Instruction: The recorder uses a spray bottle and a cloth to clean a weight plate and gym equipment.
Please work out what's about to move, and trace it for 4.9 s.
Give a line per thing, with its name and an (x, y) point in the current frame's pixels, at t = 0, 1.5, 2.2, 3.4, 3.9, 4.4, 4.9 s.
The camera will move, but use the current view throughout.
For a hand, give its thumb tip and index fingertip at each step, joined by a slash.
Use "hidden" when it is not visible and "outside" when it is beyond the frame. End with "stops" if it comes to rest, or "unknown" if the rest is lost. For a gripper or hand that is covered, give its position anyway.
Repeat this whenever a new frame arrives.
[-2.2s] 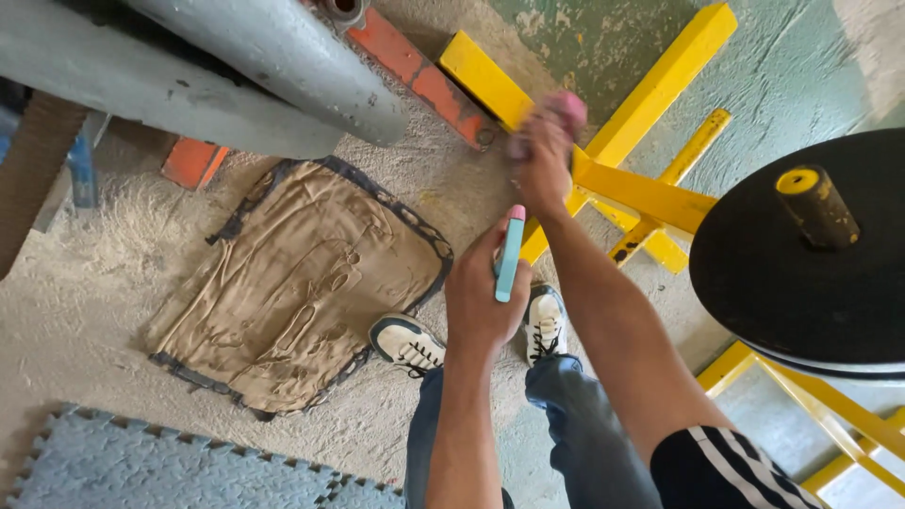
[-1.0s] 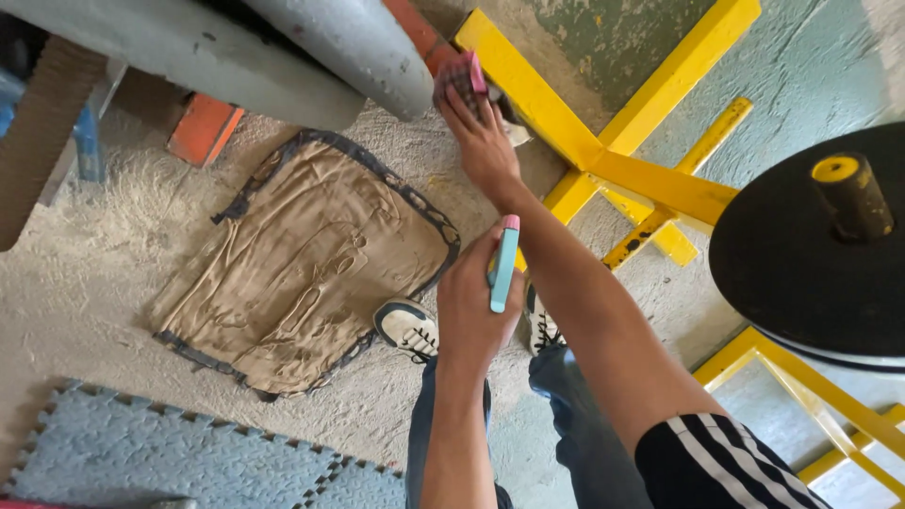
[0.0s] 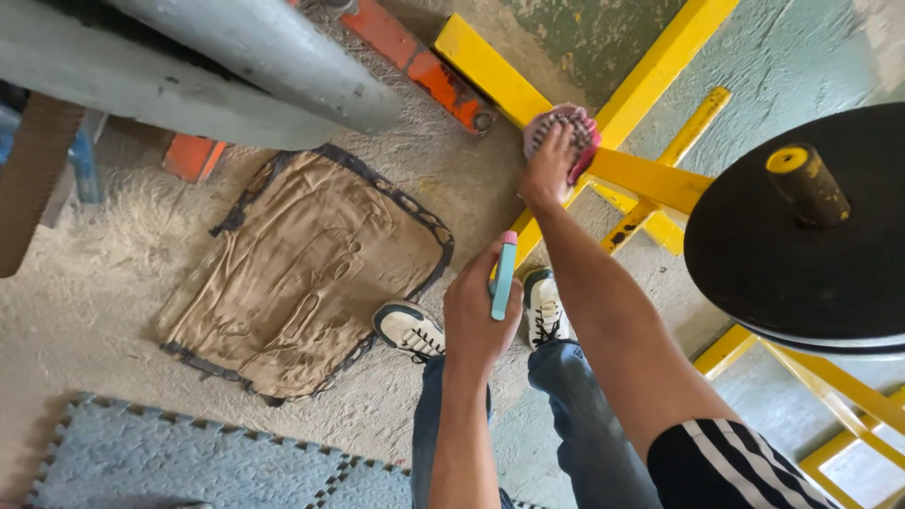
spray bottle with teal trigger head: (502, 280) (506, 301) (507, 390) hidden hidden outside hidden
pink checkered cloth: (563, 137) (557, 151) (534, 220) outside outside outside hidden
left hand: (511, 282)/(505, 233) (518, 302)/(513, 263) (523, 383)/(507, 331) unknown
right hand: (529, 175)/(562, 122) (531, 194)/(543, 180) (530, 247)/(520, 228) outside outside outside unknown

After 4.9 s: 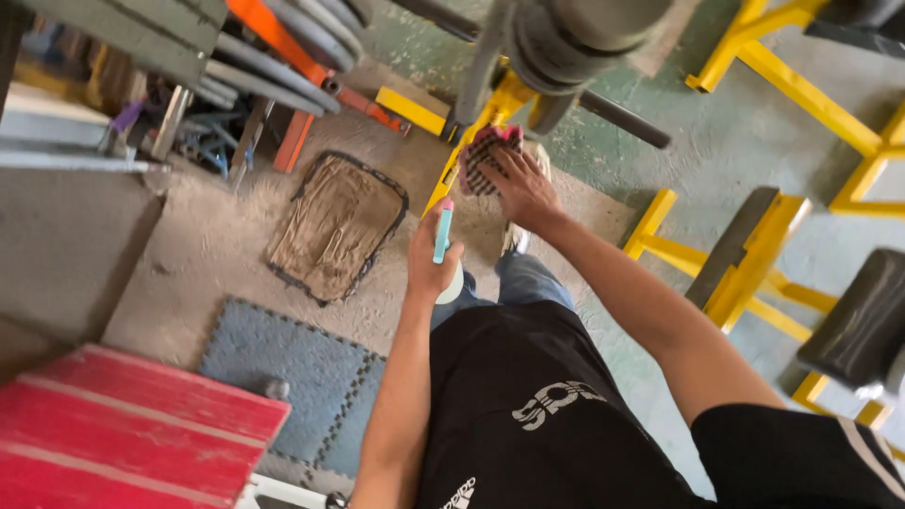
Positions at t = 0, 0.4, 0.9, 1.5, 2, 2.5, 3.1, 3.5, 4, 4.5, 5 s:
spray bottle with teal trigger head: (445, 252) (454, 274) (469, 265) (462, 255) (464, 242) (471, 247) (469, 254) (470, 248) (466, 246) (470, 263) (491, 257)
pink checkered cloth: (489, 157) (483, 181) (448, 198) (474, 184) (467, 179) (481, 173) (484, 167) (487, 168) (503, 173) (473, 127) (499, 183)
left hand: (454, 241)/(446, 199) (459, 267)/(442, 232) (473, 250)/(453, 220) (471, 250)/(437, 217) (468, 238)/(440, 206) (478, 247)/(440, 209) (474, 247)/(452, 218) (477, 246)/(457, 217) (475, 246)/(457, 217) (480, 254)/(447, 217) (502, 250)/(480, 207)
right hand: (503, 192)/(481, 163) (476, 186)/(472, 164) (449, 179)/(460, 181) (496, 157)/(477, 156) (482, 180)/(473, 163) (480, 207)/(461, 206) (474, 184)/(463, 164) (472, 186)/(469, 166) (511, 202)/(493, 192) (489, 139)/(467, 127) (517, 197)/(488, 188)

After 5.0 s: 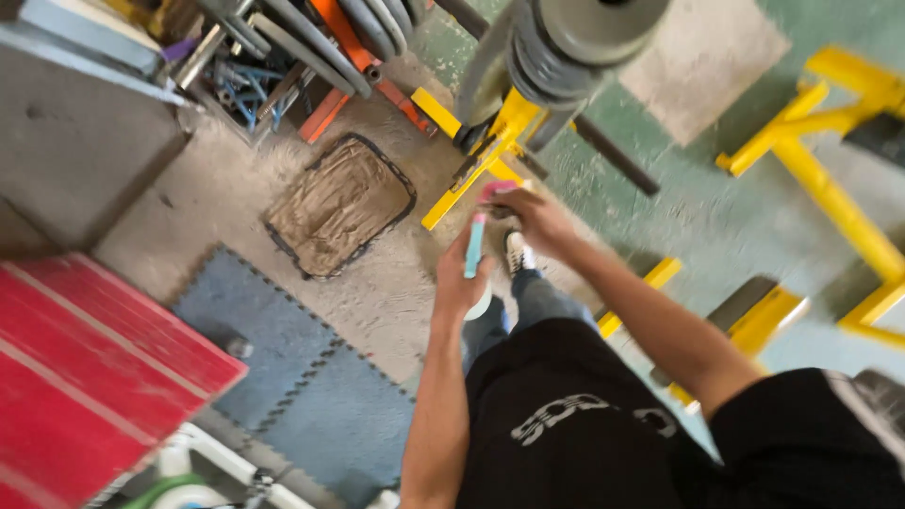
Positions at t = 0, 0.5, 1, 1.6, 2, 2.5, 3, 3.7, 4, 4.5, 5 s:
spray bottle with teal trigger head: (475, 263) (645, 332) outside outside outside outside outside outside outside outside (890, 448)
pink checkered cloth: (499, 197) (636, 273) (814, 401) outside (886, 507) outside outside outside (871, 504) (822, 459) (791, 427)
left hand: (488, 259)/(475, 212) (583, 310)/(602, 270) (772, 411)/(806, 387) (887, 505)/outside (869, 456)/(895, 453) (883, 473)/(901, 466) outside (890, 503)/(901, 481) (846, 477)/(883, 454) (793, 453)/(820, 418) (787, 454)/(803, 417)
right hand: (514, 214)/(488, 199) (650, 306)/(636, 277) (805, 431)/(820, 410) outside (869, 508)/outside outside outside outside (893, 492)/(867, 478) (844, 444)/(834, 446) (802, 415)/(800, 416)

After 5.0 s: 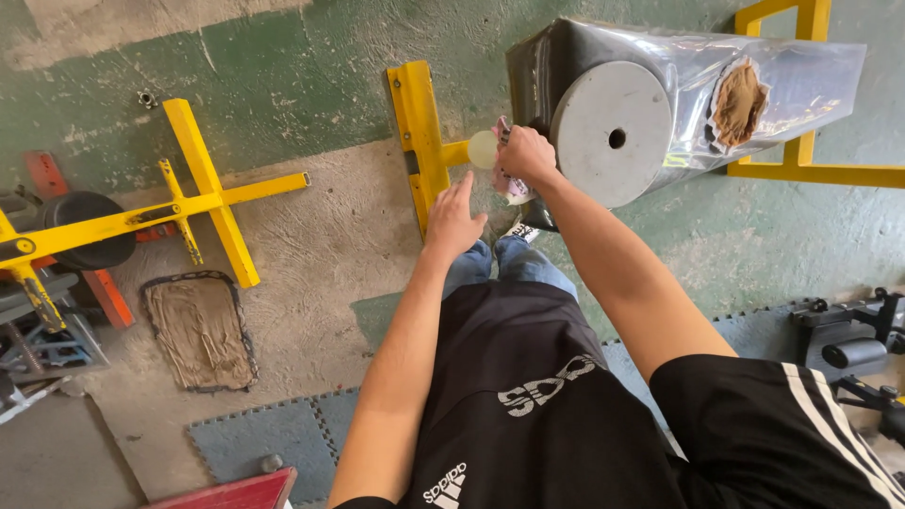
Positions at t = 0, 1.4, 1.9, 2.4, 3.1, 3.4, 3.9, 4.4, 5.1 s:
pink checkered cloth: (508, 167) (568, 135) (575, 97) (582, 142) (571, 136) (594, 166) (523, 137) (586, 177) (543, 107)
left hand: (484, 216)/(467, 171) (527, 160)/(517, 135) (496, 183)/(479, 172) (486, 186)/(472, 173) (486, 183)/(473, 171) (492, 180)/(480, 171) (478, 187)/(487, 172) (472, 185)/(479, 174) (484, 185)/(468, 176)
right hand: (500, 149)/(511, 146) (551, 179)/(551, 155) (557, 101)/(573, 62) (561, 169)/(555, 129) (553, 135)/(574, 102) (582, 183)/(576, 149) (501, 172)/(490, 131) (568, 204)/(562, 165) (520, 123)/(522, 74)

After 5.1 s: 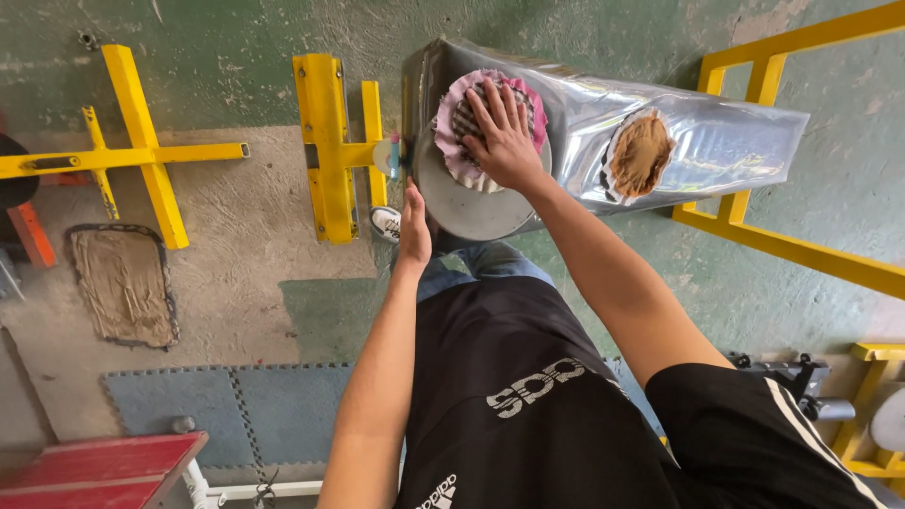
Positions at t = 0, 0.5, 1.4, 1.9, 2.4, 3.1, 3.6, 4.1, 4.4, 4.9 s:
pink checkered cloth: (489, 127) (490, 132) (518, 191) (500, 146) (517, 127) (462, 168) (502, 145) (538, 198) (547, 176) (560, 190)
grey weight plate: (486, 170) (486, 170) (486, 170) (486, 170) (486, 170) (486, 170) (486, 170) (530, 169) stops
right hand: (465, 140)/(470, 92) (466, 144)/(472, 96) (497, 212)/(492, 172) (480, 153)/(499, 113) (498, 135)/(505, 96) (445, 204)/(427, 172) (479, 189)/(464, 148) (544, 218)/(532, 189) (557, 174)/(568, 158) (542, 177)/(548, 165)

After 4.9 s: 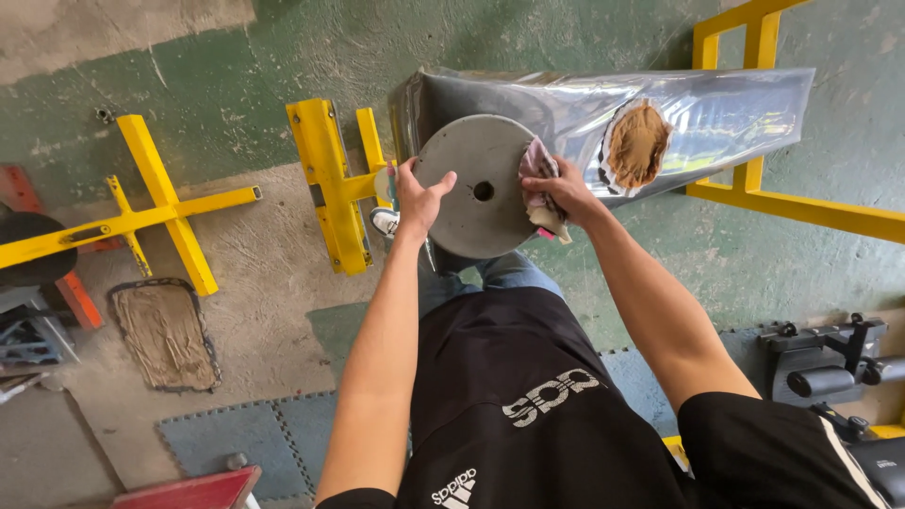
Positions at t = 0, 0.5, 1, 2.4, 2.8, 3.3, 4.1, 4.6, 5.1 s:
pink checkered cloth: (543, 191) (552, 155) (562, 140) (510, 213) (500, 138) (473, 174) (474, 176) (483, 201) (483, 189)
grey weight plate: (481, 187) (483, 147) (488, 137) (486, 183) stops
left hand: (453, 175)/(413, 158) (412, 112)/(416, 117) (383, 97)/(402, 128) (437, 177)/(420, 153) (442, 177)/(425, 153) (423, 168)/(434, 186) (430, 189)/(410, 175) (436, 191)/(407, 173) (432, 227)/(416, 174)
right hand: (523, 181)/(528, 167) (534, 149)/(546, 126) (559, 147)/(556, 130) (544, 225)/(490, 201) (492, 158)/(517, 106) (458, 214)/(450, 180) (466, 217)/(446, 180) (483, 237)/(461, 205) (483, 203)/(484, 180)

